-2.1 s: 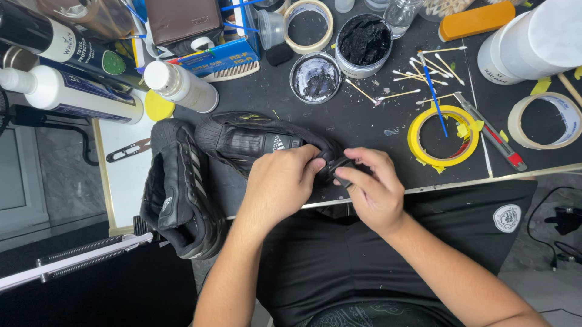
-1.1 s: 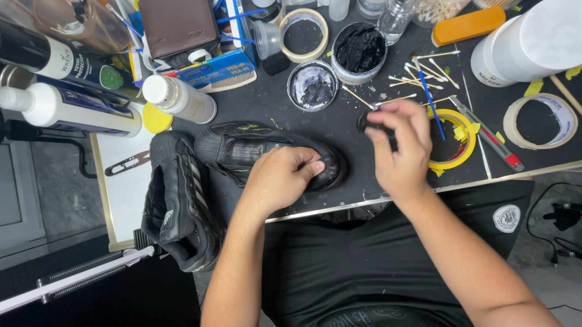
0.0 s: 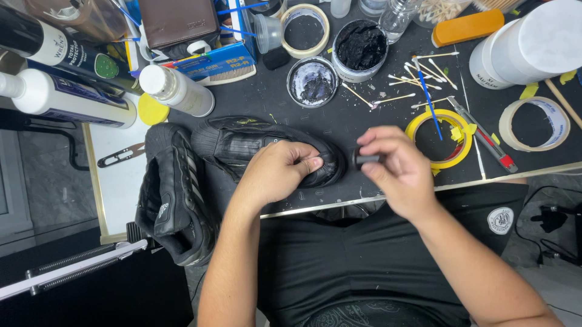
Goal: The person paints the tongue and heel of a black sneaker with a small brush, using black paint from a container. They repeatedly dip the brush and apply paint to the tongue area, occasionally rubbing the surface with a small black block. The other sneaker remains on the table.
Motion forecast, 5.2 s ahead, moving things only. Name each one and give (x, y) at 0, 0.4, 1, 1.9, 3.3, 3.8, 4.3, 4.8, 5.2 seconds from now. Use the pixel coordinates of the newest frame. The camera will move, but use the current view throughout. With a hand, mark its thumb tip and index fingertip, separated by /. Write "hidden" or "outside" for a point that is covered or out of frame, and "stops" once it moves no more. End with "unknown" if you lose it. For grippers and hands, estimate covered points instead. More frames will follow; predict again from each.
black sneaker with yellow stripes: (264, 147) (265, 147) (266, 145) (268, 144) (265, 146) (265, 149) (275, 150) (245, 176) (240, 177)
small black sponge block: (365, 159) (352, 174) (350, 172) (348, 163) (346, 176) (346, 177) (357, 206) (373, 181) (368, 174)
left hand: (321, 162)/(318, 162) (321, 162)/(318, 162) (323, 162)/(319, 165) (330, 161)/(320, 167) (327, 153)/(317, 166) (326, 154)/(316, 168) (312, 167)/(306, 172) (229, 162)/(225, 187) (251, 204)/(233, 187)
right hand: (363, 169)/(366, 153) (347, 182)/(347, 173) (336, 178)/(344, 166) (359, 166)/(347, 158) (338, 181)/(347, 163) (339, 180)/(344, 165) (354, 216)/(359, 202) (376, 189)/(381, 175) (371, 180)/(374, 165)

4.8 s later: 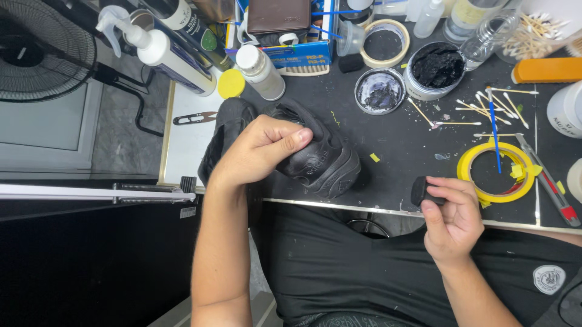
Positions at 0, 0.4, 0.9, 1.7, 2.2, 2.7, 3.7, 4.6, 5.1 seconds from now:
black sneaker with yellow stripes: (314, 153) (313, 151) (318, 153) (303, 146) (309, 147) (321, 141) (320, 145) (331, 153) (306, 149)
small black sponge block: (425, 193) (420, 186) (420, 186) (421, 186) (420, 186) (421, 187) (422, 187) (425, 169) (425, 169)
left hand: (306, 136)/(293, 158) (316, 176)/(302, 158) (324, 125)/(297, 155) (314, 153)/(296, 155) (264, 115)/(301, 153) (320, 165)/(318, 150) (308, 154)/(308, 156) (333, 161)/(335, 163) (279, 181)/(274, 163)
right hand: (425, 201)/(434, 189) (421, 193)/(429, 178) (421, 193)/(428, 179) (421, 195)/(428, 180) (421, 195)/(427, 180) (422, 194)/(429, 179) (423, 195)/(429, 180) (329, 223)/(385, 149) (301, 195)/(354, 141)

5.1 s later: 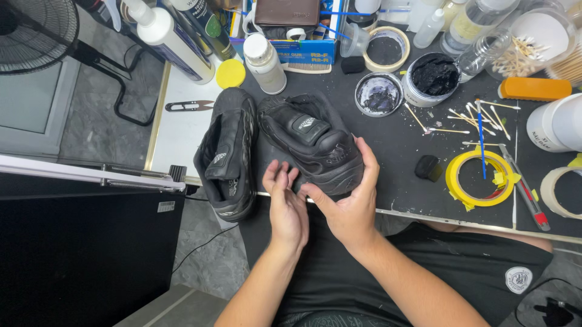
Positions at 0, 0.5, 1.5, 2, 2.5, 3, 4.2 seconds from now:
black sneaker with yellow stripes: (311, 144) (364, 154) (365, 149) (371, 157) (378, 171) (355, 168) (371, 169)
left hand: (278, 175)/(272, 158) (282, 164)/(279, 141) (327, 199)/(279, 156) (312, 210)/(264, 154) (317, 191)/(294, 151) (310, 211)/(284, 179) (381, 137)/(384, 125)
right hand: (303, 189)/(359, 138) (419, 177)/(427, 140) (422, 156)/(440, 114) (482, 152)/(448, 122) (501, 165)/(461, 154) (407, 153)/(415, 113) (381, 184)/(407, 157)

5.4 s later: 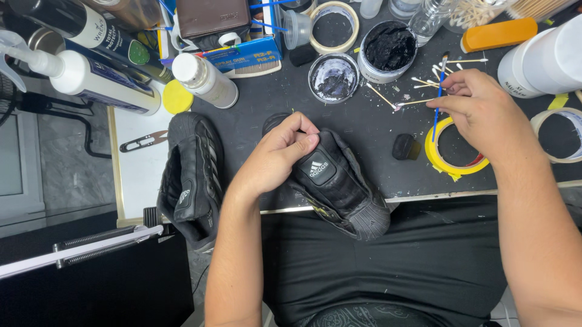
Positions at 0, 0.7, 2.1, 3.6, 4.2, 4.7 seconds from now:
small blue paintbrush: (438, 100) (462, 37) (457, 75) (385, 151) (381, 157) (377, 160)
left hand: (316, 138)/(316, 140) (319, 140)/(307, 154) (307, 151)/(310, 173) (306, 149)/(316, 167) stops
right hand: (448, 107)/(431, 102) (439, 40)/(449, 34) (442, 73)/(450, 76) (375, 159)/(384, 151) (369, 164)/(380, 158) (367, 166)/(377, 159)

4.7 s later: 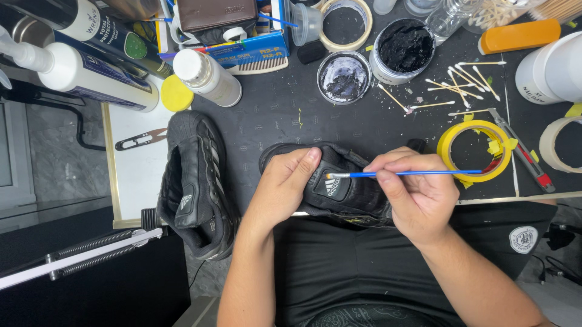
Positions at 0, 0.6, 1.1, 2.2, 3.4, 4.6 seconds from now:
small blue paintbrush: (404, 174) (412, 174) (416, 180) (456, 64) (411, 172) (412, 180)
left hand: (316, 151)/(328, 169) (316, 151)/(325, 169) (317, 152)/(327, 167) (315, 149)/(324, 167) (321, 153)/(320, 141) (321, 153)/(321, 141)
right hand: (383, 173)/(395, 166) (392, 173)/(406, 167) (391, 176)/(405, 171) (438, 60)/(446, 54) (387, 176)/(404, 164) (384, 182)/(402, 172)

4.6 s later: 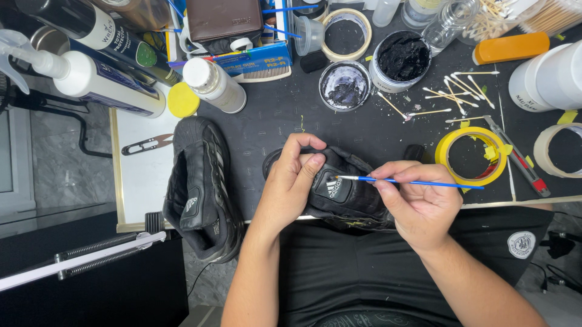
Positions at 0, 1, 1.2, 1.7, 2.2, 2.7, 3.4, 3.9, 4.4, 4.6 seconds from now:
small blue paintbrush: (409, 183) (421, 183) (411, 179) (377, 117) (359, 113) (355, 118) (362, 117) (365, 119) (367, 119) (371, 119)
right hand: (382, 185)/(399, 175) (388, 184)/(410, 176) (384, 183)/(404, 171) (365, 138)/(362, 111) (352, 138)/(345, 104) (349, 143)/(341, 113) (352, 141)/(346, 114) (354, 141)/(349, 118) (355, 140)/(352, 117) (356, 139)/(356, 121)

